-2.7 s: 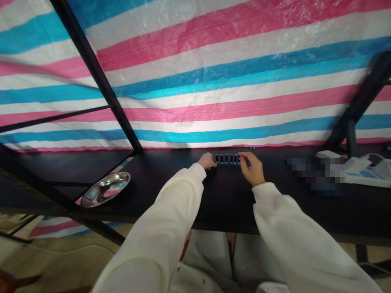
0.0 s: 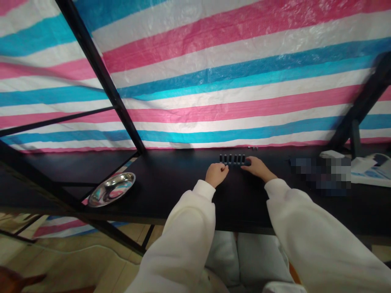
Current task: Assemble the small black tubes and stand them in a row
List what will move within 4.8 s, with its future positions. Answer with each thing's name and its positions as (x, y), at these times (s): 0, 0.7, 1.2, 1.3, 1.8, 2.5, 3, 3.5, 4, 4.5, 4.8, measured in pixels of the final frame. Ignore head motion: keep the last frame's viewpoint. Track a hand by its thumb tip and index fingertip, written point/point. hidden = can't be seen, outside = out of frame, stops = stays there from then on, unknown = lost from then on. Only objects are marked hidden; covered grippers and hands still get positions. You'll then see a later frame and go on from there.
small black tube: (244, 160) (245, 157) (232, 160) stops
left hand: (227, 167)/(221, 175) (228, 167)/(222, 175) (230, 163)/(230, 162) (230, 164)/(230, 164) (230, 164)/(230, 162) (231, 165)/(229, 164) (230, 163)/(228, 168) (229, 159)/(226, 170) (233, 164)/(231, 164) (232, 161)/(228, 168) (231, 160)/(228, 167)
right hand: (242, 166)/(245, 160) (245, 161)/(246, 160) (236, 166)/(231, 163) (235, 166)/(231, 163) (237, 163)/(238, 169) (237, 163)/(240, 170) (237, 162)/(238, 169) stops

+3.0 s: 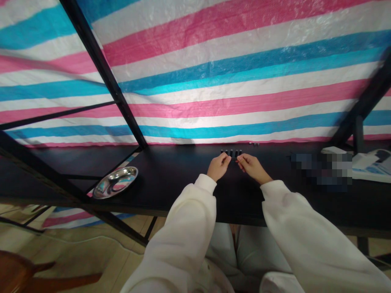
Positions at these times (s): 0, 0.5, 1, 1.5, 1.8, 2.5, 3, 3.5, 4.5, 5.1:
left hand: (230, 158)/(229, 164) (230, 154)/(226, 165) (233, 160)/(232, 160) (232, 156)/(229, 163) (232, 155)/(229, 162) (239, 165)/(238, 162) (238, 163)/(237, 164) (237, 161)/(235, 167) (236, 159)/(231, 168) (237, 160)/(236, 162)
right hand: (237, 157)/(239, 164) (238, 156)/(238, 163) (239, 156)/(239, 163) (239, 155)/(239, 162) (239, 155)/(238, 162) (245, 153)/(241, 155) (244, 152)/(241, 154) (245, 153)/(240, 154) (244, 153)/(240, 155) (247, 152)/(243, 153)

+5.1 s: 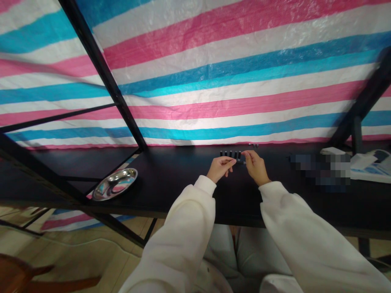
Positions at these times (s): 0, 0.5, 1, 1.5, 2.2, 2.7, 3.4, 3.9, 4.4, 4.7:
small black tube: (239, 160) (237, 160) (231, 158) (230, 160) (235, 164) (230, 163) (252, 140) (249, 144) (246, 145) (246, 146)
left hand: (237, 161)/(235, 163) (233, 157)/(231, 164) (228, 154)/(228, 156) (230, 155)/(228, 157) (237, 164)/(236, 167) (239, 168)/(235, 172) (238, 168)/(239, 168) (236, 170)/(238, 170) stops
right hand: (246, 153)/(242, 154) (244, 154)/(241, 155) (236, 161)/(236, 163) (232, 166)/(236, 169) (235, 161)/(237, 162) (233, 164)/(233, 164) (253, 142)/(253, 143) (249, 143)/(250, 144) stops

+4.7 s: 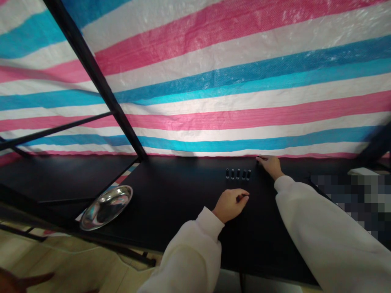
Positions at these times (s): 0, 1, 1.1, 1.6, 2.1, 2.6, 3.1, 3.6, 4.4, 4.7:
small black tube: (249, 174) (249, 174) (249, 174) (249, 174) (249, 174) (249, 174) (249, 175) (254, 175) (245, 189) (244, 187)
left hand: (248, 198)/(250, 196) (248, 199)/(250, 197) (248, 199)/(250, 197) (248, 199)/(249, 197) (247, 199)/(250, 197) (247, 198)/(249, 196) (246, 196)/(248, 196) (245, 192)/(246, 194) (245, 187)/(245, 185) (241, 184)/(241, 179)
right hand: (257, 158)/(258, 157) (261, 159)/(262, 158) (261, 159)/(263, 158) (263, 159)/(264, 159) (263, 161)/(264, 159) (266, 163)/(267, 162) (251, 172)/(253, 167) (254, 169)/(256, 169) (244, 189)/(237, 183) (249, 183)/(245, 176)

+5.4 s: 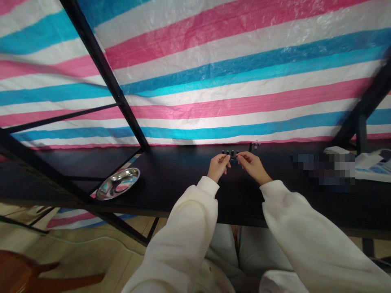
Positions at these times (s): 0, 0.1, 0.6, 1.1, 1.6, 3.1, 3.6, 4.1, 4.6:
small black tube: (233, 159) (233, 159) (231, 159) (227, 156) (234, 163) (255, 148) (252, 147) stops
left hand: (231, 156)/(231, 159) (229, 155)/(229, 159) (233, 157)/(231, 159) (228, 153)/(226, 156) (240, 167)/(237, 172) (237, 166)/(238, 168) (239, 169)/(241, 171) stops
right hand: (238, 157)/(237, 157) (238, 158)/(236, 158) (234, 162)/(233, 163) (236, 160)/(238, 161) (235, 163)/(235, 163) (255, 148)/(257, 149) (253, 146)/(256, 149) stops

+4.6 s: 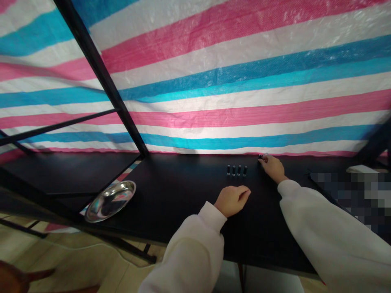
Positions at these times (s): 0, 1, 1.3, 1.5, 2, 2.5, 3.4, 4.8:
small black tube: (245, 171) (245, 171) (245, 171) (245, 171) (245, 171) (246, 171) (256, 171) (247, 187)
left hand: (250, 193)/(251, 195) (249, 194)/(250, 196) (248, 194)/(250, 196) (249, 194)/(250, 196) (248, 194)/(250, 196) (247, 193)/(249, 197) (247, 192)/(249, 195) (242, 182)/(241, 182)
right hand: (260, 160)/(263, 160) (267, 165)/(267, 164) (266, 165)/(266, 164) (266, 165)/(267, 165) (266, 170)/(271, 169) (244, 175)/(246, 169) (252, 172)/(251, 172) (248, 185)/(242, 178)

